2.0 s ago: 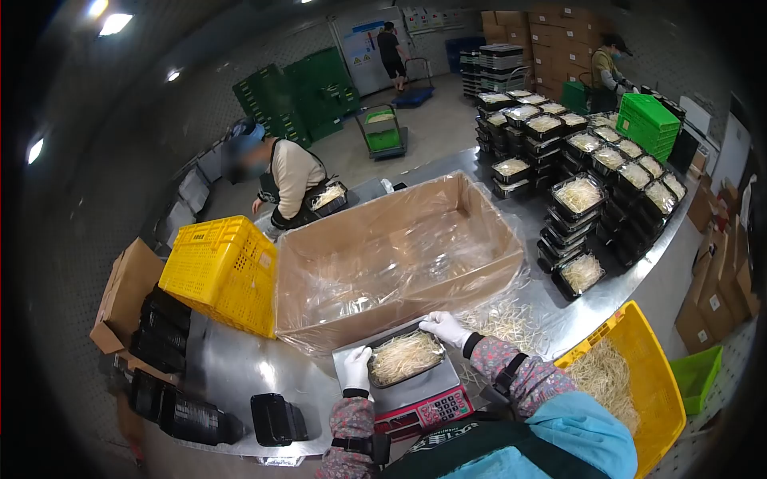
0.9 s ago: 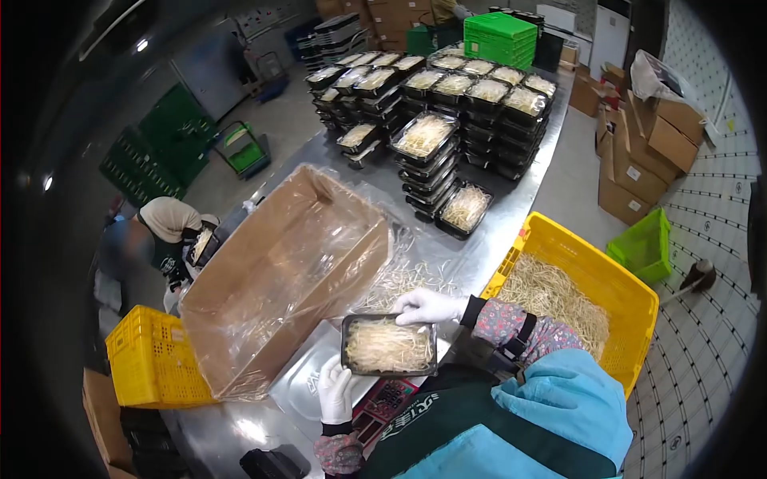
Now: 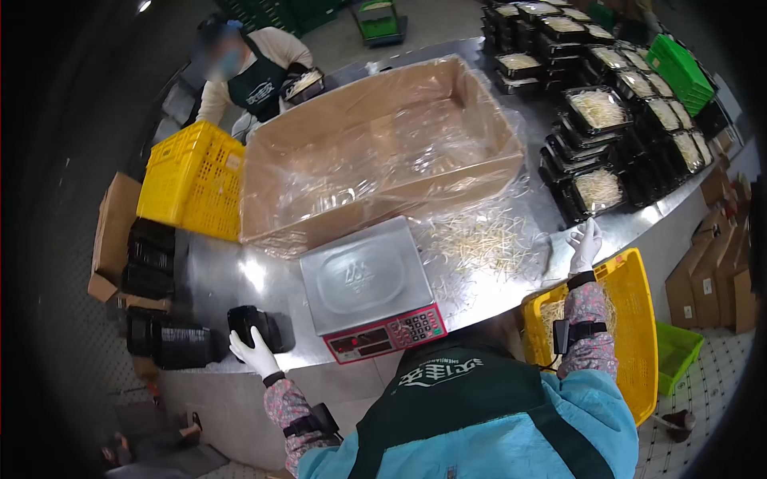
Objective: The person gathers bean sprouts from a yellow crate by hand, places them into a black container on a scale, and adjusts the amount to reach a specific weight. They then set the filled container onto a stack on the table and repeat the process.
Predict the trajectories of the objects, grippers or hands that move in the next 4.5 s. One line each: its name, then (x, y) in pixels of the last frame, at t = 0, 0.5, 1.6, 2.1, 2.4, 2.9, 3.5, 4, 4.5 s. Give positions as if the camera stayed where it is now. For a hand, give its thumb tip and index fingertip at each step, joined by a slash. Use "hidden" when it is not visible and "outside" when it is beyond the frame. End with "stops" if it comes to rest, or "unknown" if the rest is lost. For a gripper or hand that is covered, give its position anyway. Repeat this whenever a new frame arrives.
black plastic tray: (246, 328) (243, 335) (381, 262) (443, 270) (476, 255) (519, 246) stops
handful of bean sprouts: (478, 241) (482, 246) (471, 193) (449, 274) (481, 262) (522, 250) stops
left hand: (251, 329)/(233, 332) (256, 358)/(252, 356) (350, 297)/(349, 293) (403, 300)/(400, 295) (444, 289)/(443, 284) (510, 275)/(526, 254) (573, 334)/(576, 328) (547, 342)/(570, 312) (547, 342)/(573, 328)
right hand: (591, 218)/(587, 221) (450, 282)/(465, 240) (458, 196)/(458, 187) (561, 278)/(563, 258) (619, 353)/(616, 344) (624, 406)/(623, 404) (574, 389)/(589, 376) (592, 358)/(603, 352) (562, 360)/(573, 339)

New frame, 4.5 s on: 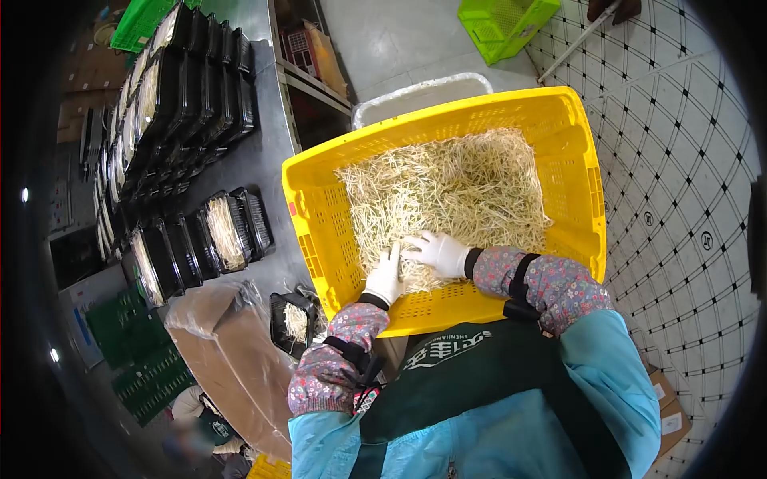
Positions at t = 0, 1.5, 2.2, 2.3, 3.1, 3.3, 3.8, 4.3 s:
black plastic tray: (294, 322) (294, 322) (294, 322) (294, 322) (294, 322) (296, 320) (310, 299) (299, 328)
handful of bean sprouts: hidden (421, 205) (454, 184) (431, 194) (426, 188) (442, 185) (285, 305) (297, 330)
left hand: (405, 283)/(395, 242) (406, 223)/(405, 189) (394, 243)/(412, 223) (405, 240)/(424, 216) (295, 351)/(291, 354) (302, 343)/(296, 339) (299, 344)/(288, 326) (307, 374)/(291, 362)
right hand: (430, 268)/(405, 253) (439, 215)/(432, 195) (460, 201)/(458, 187) (442, 209)/(437, 190) (430, 208)/(426, 188) (442, 205)/(440, 179) (294, 374)/(253, 322) (313, 339)/(287, 322)

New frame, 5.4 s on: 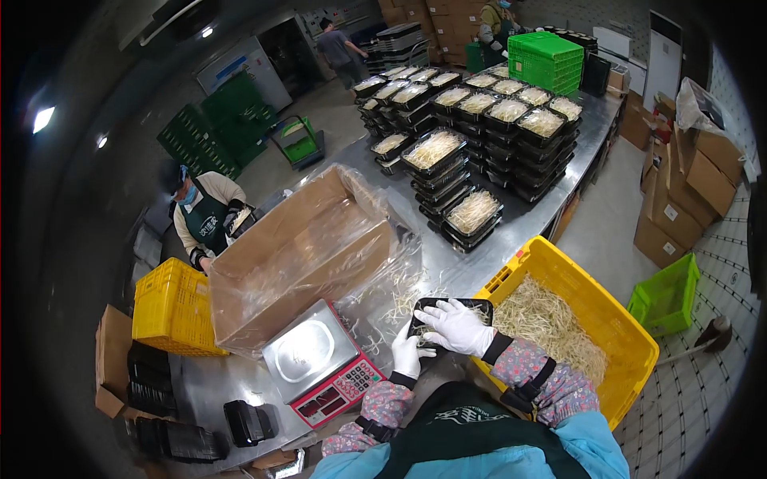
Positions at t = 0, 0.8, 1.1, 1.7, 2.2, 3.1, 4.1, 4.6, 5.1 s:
black plastic tray: (452, 323) (394, 283) stops
left hand: (417, 337)/(417, 317) (448, 309)/(438, 293) (528, 327)/(529, 319) (556, 372)/(548, 367) (570, 353)/(559, 363) (534, 331)/(534, 343) (524, 313)/(529, 297) (521, 328)/(522, 325) (529, 321)/(530, 316)
right hand: (429, 335)/(421, 311) (614, 348)/(620, 345) (587, 369)/(596, 367) (594, 351)/(604, 356) (577, 360)/(582, 371) (574, 356)/(590, 354) (564, 330)/(582, 312) (551, 346)/(551, 338) (559, 335)/(558, 328)

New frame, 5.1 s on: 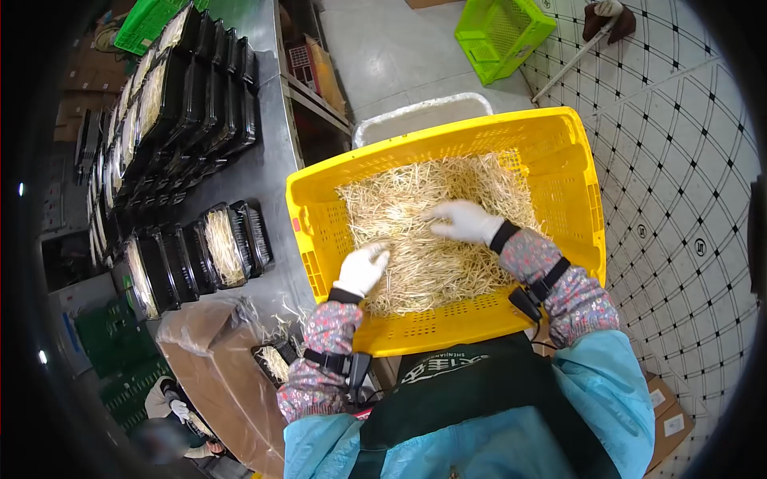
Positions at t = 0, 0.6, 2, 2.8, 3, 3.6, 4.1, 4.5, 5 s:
left hand: (390, 255)/(386, 242) (417, 309)/(393, 258) (416, 287)/(408, 234) (404, 286)/(402, 264) (421, 290)/(416, 252) (320, 342)/(310, 328) (317, 395)/(307, 387) (327, 400)/(319, 393) (328, 397)/(321, 389)
right hand: (434, 230)/(426, 217) (445, 297)/(428, 244) (438, 279)/(412, 222) (481, 231)/(479, 225) (440, 246)/(434, 216) (420, 288)/(404, 231) (423, 271)/(402, 227) (418, 268)/(396, 219) (427, 307)/(403, 283)

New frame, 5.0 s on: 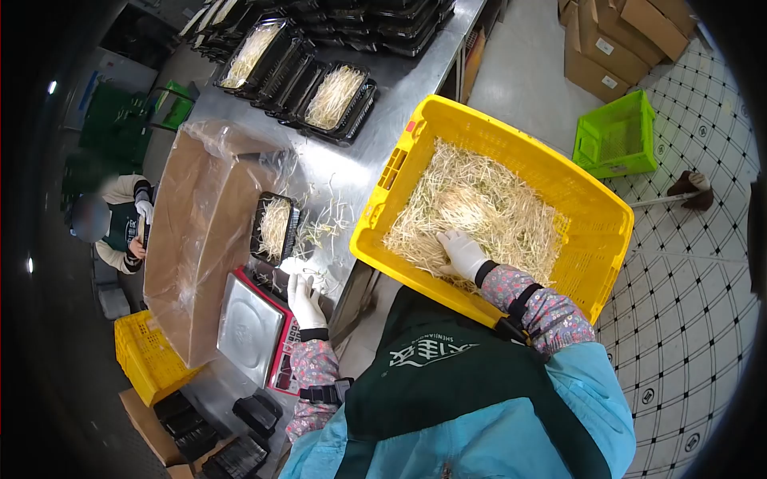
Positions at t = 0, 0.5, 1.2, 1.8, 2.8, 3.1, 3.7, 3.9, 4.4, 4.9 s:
black plastic tray: (274, 228) (274, 228) (274, 228) (275, 226) (315, 253) (324, 247) (233, 321) stops
handful of bean sprouts: (274, 228) (274, 228) (274, 228) (276, 227) (319, 255) (326, 249) (227, 327) hidden hidden hidden
bundle of bean sprouts: (461, 212) (452, 213) (446, 210) (455, 207) (450, 216) (450, 216) (255, 273) (208, 337) (222, 332) (222, 333)
left hand: (299, 280)/(294, 272) (298, 280)/(295, 273) (302, 287)/(299, 279) (276, 256)/(284, 252) (298, 295)/(304, 290) (299, 290)/(303, 288) (235, 351)/(238, 347) (233, 360)/(232, 353) (225, 338)/(212, 329) (219, 346)/(206, 336)
right hand: (443, 268)/(441, 236) (450, 241)/(452, 203) (449, 230)/(461, 184) (460, 220)/(474, 186) (453, 239)/(469, 202) (458, 234)/(472, 207) (274, 284)/(258, 257) (222, 322)/(202, 310) (235, 319)/(222, 312) (237, 262)/(231, 252)

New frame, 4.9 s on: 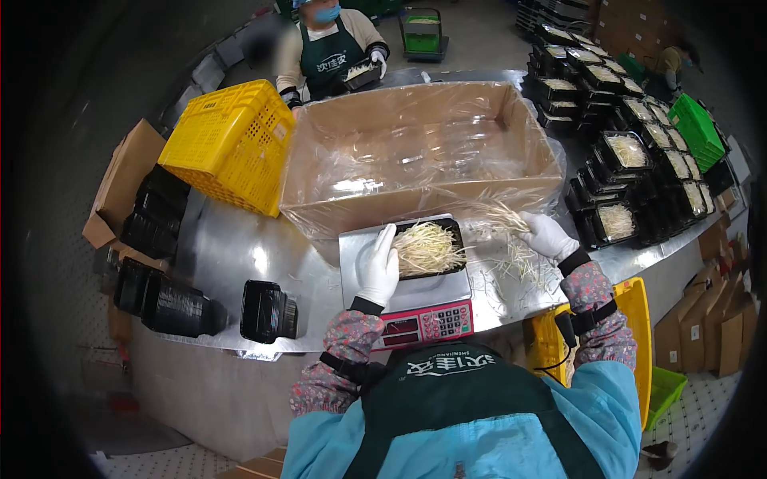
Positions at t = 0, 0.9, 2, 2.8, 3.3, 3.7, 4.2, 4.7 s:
left hand: (391, 251)/(391, 228) (407, 267)/(360, 228) (369, 267)/(357, 240) (407, 261)/(401, 239) (401, 269)/(383, 240) (413, 258)/(414, 237) (409, 279)/(404, 220) (393, 279)/(369, 226)
right hand: (517, 235)/(516, 222) (489, 232)/(485, 219) (453, 241)/(455, 195) (416, 278)/(408, 237) (462, 245)/(450, 205) (464, 263)/(460, 235) (464, 264)/(466, 258) (505, 229)/(508, 227)

